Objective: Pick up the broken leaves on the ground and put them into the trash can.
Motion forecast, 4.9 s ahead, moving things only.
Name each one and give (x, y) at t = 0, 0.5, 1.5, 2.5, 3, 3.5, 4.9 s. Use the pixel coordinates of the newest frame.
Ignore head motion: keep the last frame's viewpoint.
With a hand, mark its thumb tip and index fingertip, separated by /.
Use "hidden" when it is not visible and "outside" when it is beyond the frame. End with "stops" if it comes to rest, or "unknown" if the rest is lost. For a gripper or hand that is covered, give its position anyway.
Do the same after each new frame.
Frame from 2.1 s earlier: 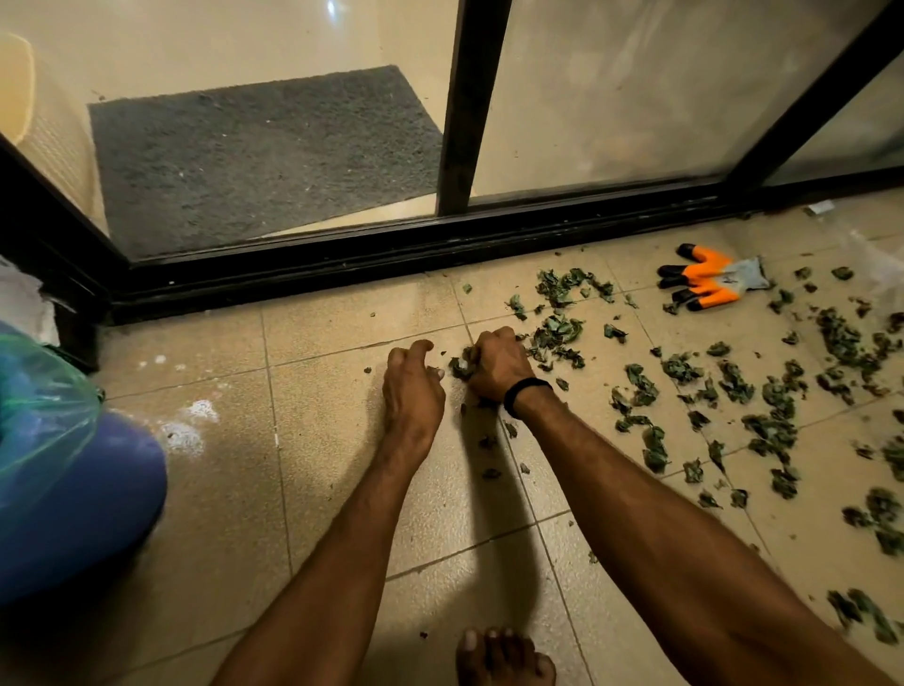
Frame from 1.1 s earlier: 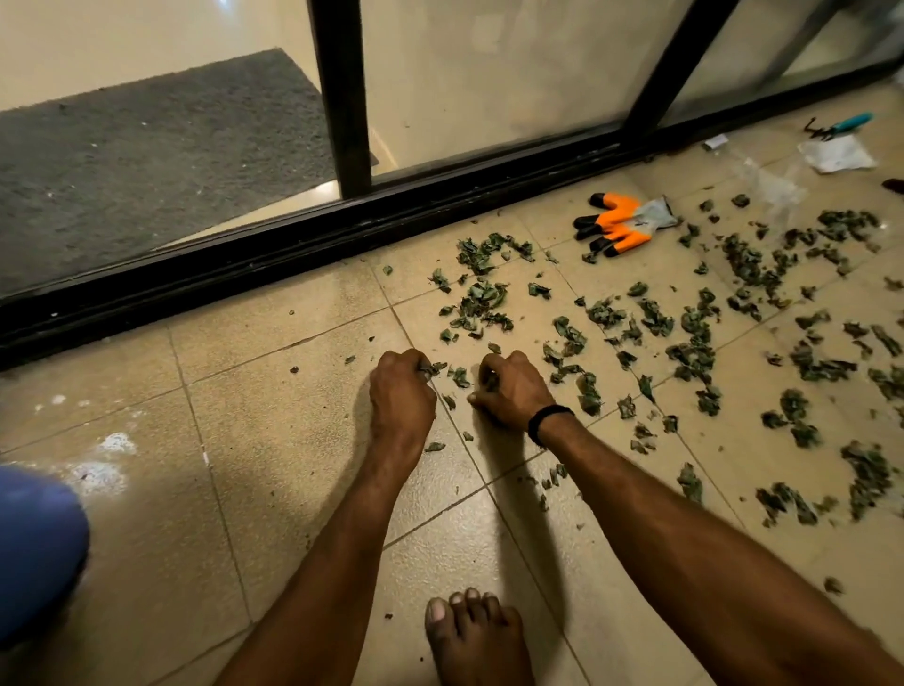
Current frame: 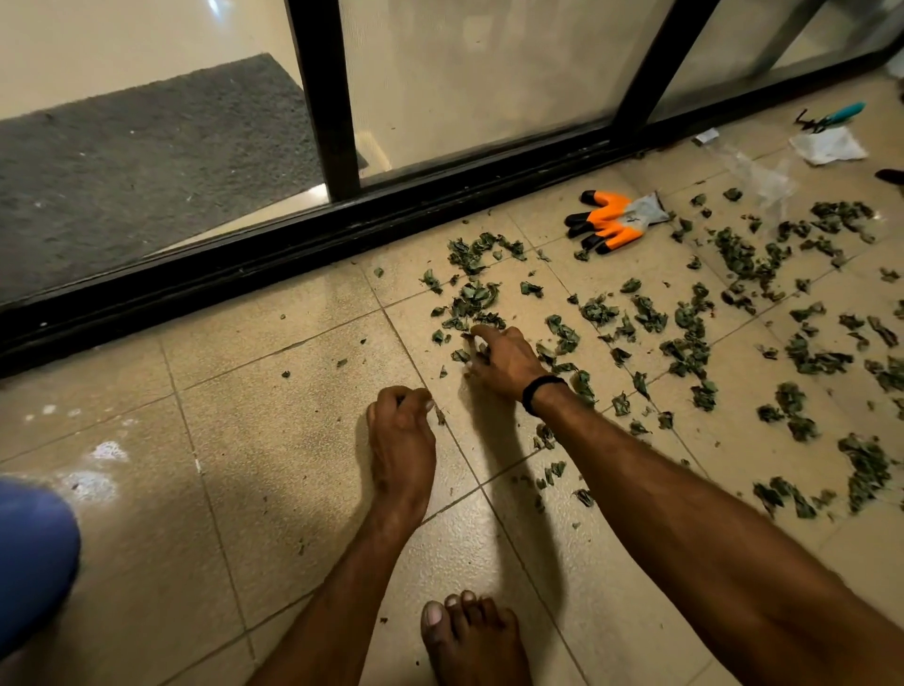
bunch of dry green leaf pieces: (479, 349) (497, 320) (379, 259) hidden hidden hidden hidden
bunch of dry green leaf pieces: (545, 438) (545, 438) (545, 438) (545, 438) (545, 438) (545, 438) (584, 399)
left hand: (416, 409)/(425, 399) (438, 437)/(449, 430) (309, 267)/(314, 255) outside (458, 393)/(441, 375) (535, 435)/(529, 418) (555, 453)/(552, 455)
right hand: (471, 364)/(472, 335) (499, 328)/(502, 322) (368, 257)/(372, 251) outside (517, 345)/(521, 352) (579, 482)/(584, 476) (593, 414)/(582, 400)

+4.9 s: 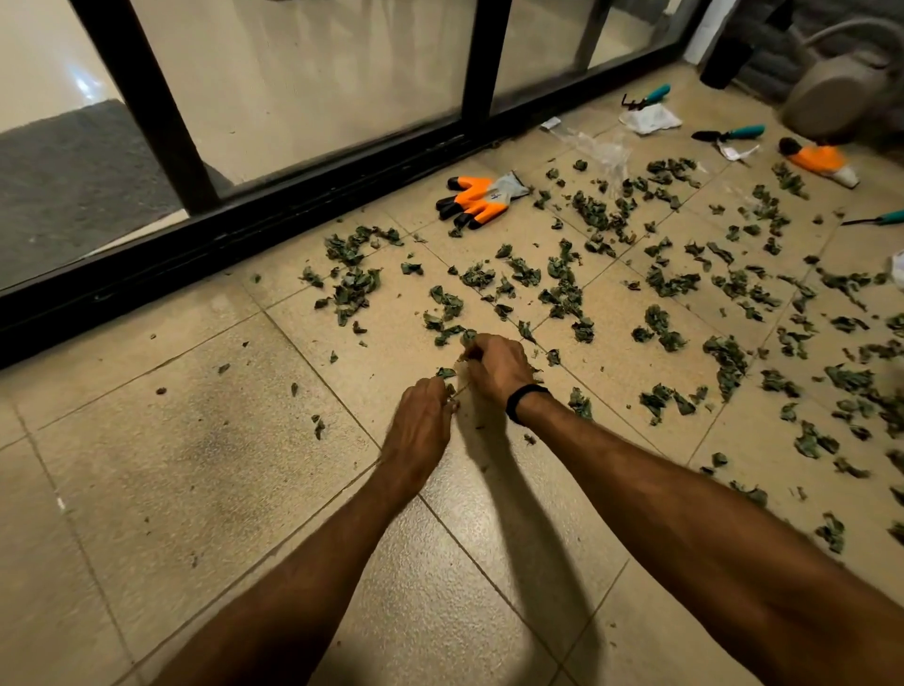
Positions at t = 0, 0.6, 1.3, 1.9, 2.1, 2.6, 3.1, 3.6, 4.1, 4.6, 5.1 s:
bunch of dry green leaf pieces: (470, 351) (526, 374) (430, 310) outside outside hidden hidden hidden hidden hidden hidden
pinch of small leaf scraps: (319, 426) (319, 426) (319, 426) hidden hidden hidden hidden (318, 425) (338, 363) (306, 370) outside
left hand: (450, 404)/(445, 405) (445, 389)/(450, 388) (413, 383)/(423, 382) outside outside outside (315, 423)/(305, 407) (307, 442)/(279, 386) (297, 400)/(292, 393) (261, 377)/(267, 384) outside
right hand: (478, 361)/(469, 352) (535, 369)/(530, 368) (421, 313)/(432, 303) outside outside outside (374, 406)/(382, 398) (322, 420)/(321, 418) (346, 363)/(344, 364) (321, 371)/(318, 376) outside

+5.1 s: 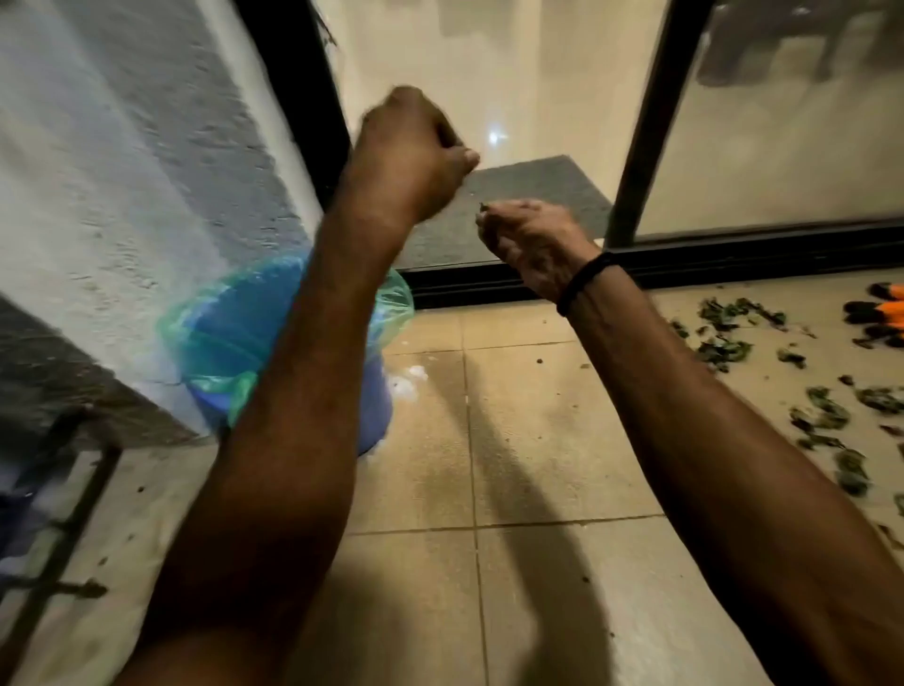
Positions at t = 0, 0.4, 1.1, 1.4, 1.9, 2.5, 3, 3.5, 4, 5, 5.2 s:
crumpled green leaf clump: outside outside outside outside outside outside outside outside (885, 490) outside (857, 388)
bunch of crumpled green leaves: (850, 471) (850, 471) (850, 471) (850, 471) (850, 471) (850, 471) (850, 471) (844, 463) (822, 408) (824, 388) (822, 340)
left hand: (458, 157)/(437, 154) (259, 325)/(231, 335) (615, 266)/(600, 264) (629, 441)/(598, 431) (579, 591)/(581, 565) (650, 535)/(661, 544) (851, 534)/(847, 487) (882, 501)/(871, 454) (825, 425)/(821, 405) (808, 386)/(817, 386) (820, 331)/(813, 335)
right hand: (465, 221)/(471, 216) (295, 286)/(303, 281) (600, 308)/(590, 316) (698, 424)/(706, 423) (654, 464)/(656, 463) (852, 504)/(857, 506) outside outside (900, 483)/(901, 476) (878, 432)/(885, 433) (845, 369)/(860, 369)

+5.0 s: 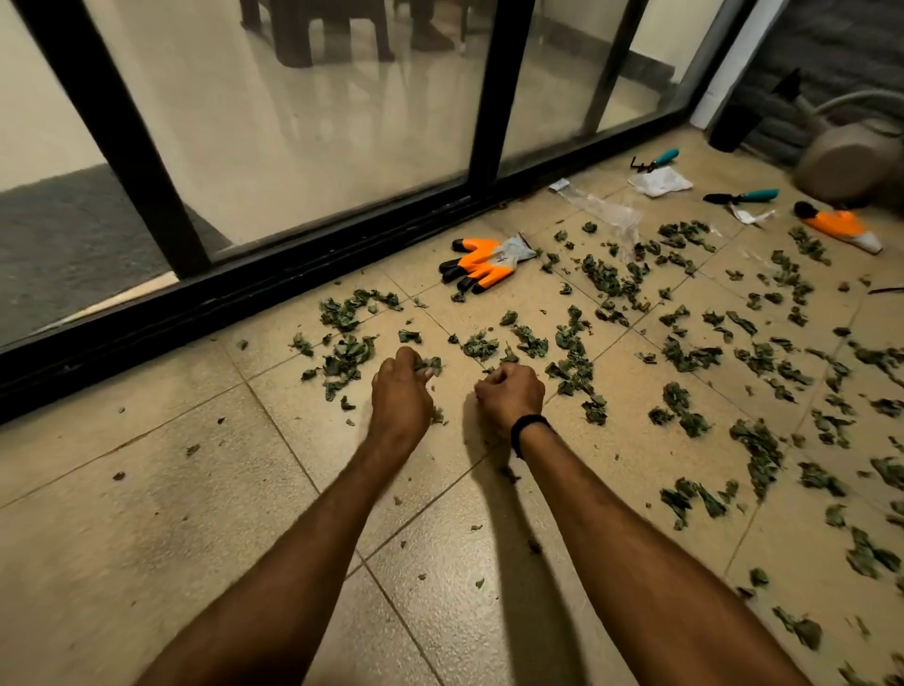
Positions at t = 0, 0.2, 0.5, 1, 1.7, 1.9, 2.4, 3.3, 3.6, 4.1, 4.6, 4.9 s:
crumpled green leaf clump: (490, 375) (436, 367) (161, 295) hidden hidden hidden hidden hidden hidden hidden hidden hidden
bunch of crumpled green leaves: (428, 366) (392, 333) (101, 233) hidden hidden hidden hidden hidden hidden hidden hidden hidden
bunch of broken green leaves: (346, 359) (346, 359) (346, 359) (346, 359) (346, 359) (346, 359) (346, 359) (346, 359) (346, 359) (336, 354) (288, 319) (134, 230)
bunch of dry green leaf pieces: hidden hidden hidden hidden (402, 397) (402, 397) (422, 368) (398, 334) (380, 343) (355, 369) (336, 333) (182, 268)
left hand: (415, 371)/(419, 369) (383, 326)/(379, 333) (90, 221)/(83, 241) unknown
right hand: (479, 385)/(482, 384) (425, 350)/(436, 345) (151, 274)/(167, 268) unknown

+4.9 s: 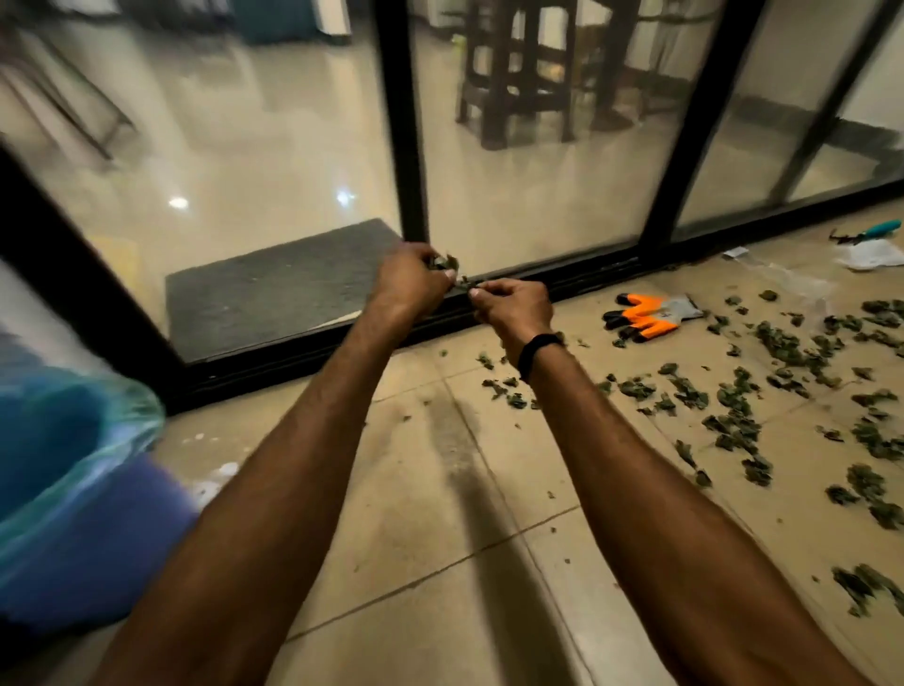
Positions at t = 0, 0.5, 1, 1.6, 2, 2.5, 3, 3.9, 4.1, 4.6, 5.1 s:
bunch of broken green leaves: (445, 265) outside hidden hidden hidden hidden hidden hidden hidden hidden hidden
bunch of dry green leaf pieces: (473, 287) outside hidden hidden hidden hidden hidden hidden hidden hidden hidden
pinch of dry green leaves: (692, 464) (692, 464) (692, 464) (692, 464) (692, 464) (692, 464) (692, 462) (707, 457) (625, 408) (219, 322) hidden
left hand: (451, 271)/(445, 267) outside outside (411, 369)/(410, 372) (511, 485)/(503, 472) (558, 500)/(558, 477) (561, 456)/(560, 439) (633, 439)/(636, 441) (566, 375)/(569, 378) (165, 294)/(138, 291) outside
right hand: (468, 293)/(475, 292) (11, 342)/(24, 335) (18, 372)/(9, 366) (472, 367)/(470, 373) (604, 461)/(603, 459) (648, 506)/(653, 497) (703, 476)/(698, 475) (700, 455)/(703, 454) (616, 406)/(620, 401) (222, 334)/(222, 321) (33, 411)/(23, 389)

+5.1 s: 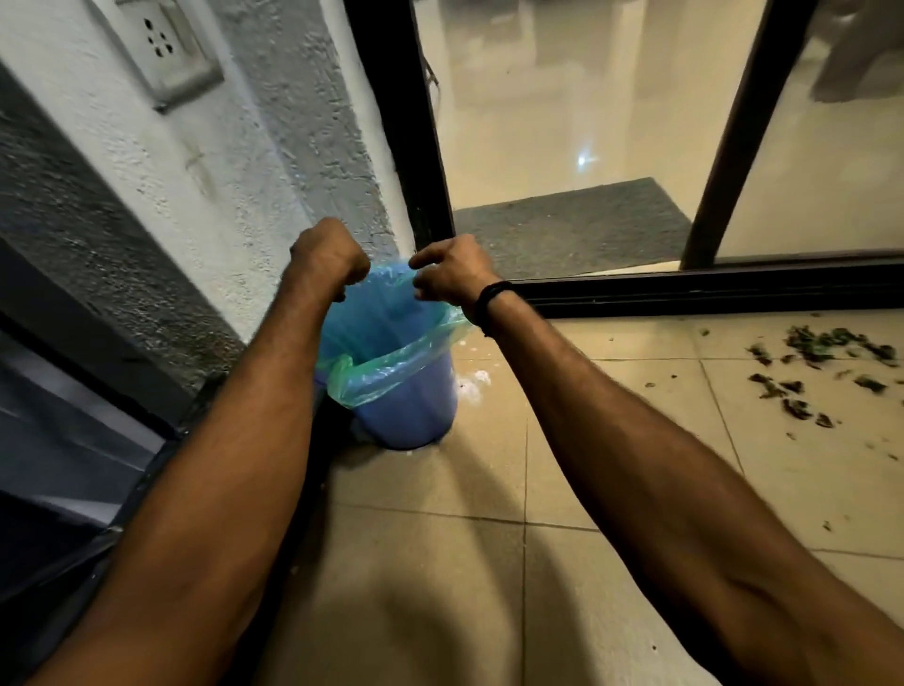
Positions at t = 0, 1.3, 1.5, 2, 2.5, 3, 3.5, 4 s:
bunch of dark leaf scraps: (795, 407) (802, 399) (798, 387) (864, 383) (901, 407) (897, 421) (695, 276) (387, 281)
pinch of broken green leaves: hidden (814, 339) (814, 339) (814, 339) (824, 348) (808, 346) (697, 197) (365, 271)
left hand: (359, 271)/(351, 268) (782, 396)/(781, 360) (772, 386)/(769, 386) (765, 367)/(767, 360) (808, 370)/(824, 375) (806, 348)/(806, 343) (692, 197)/(690, 200) (361, 273)/(355, 270)
right hand: (423, 284)/(419, 268) (821, 404)/(820, 406) (827, 382)/(822, 359) (875, 388)/(870, 384) outside (902, 418)/(895, 417) (690, 271)/(691, 267) (386, 273)/(394, 267)

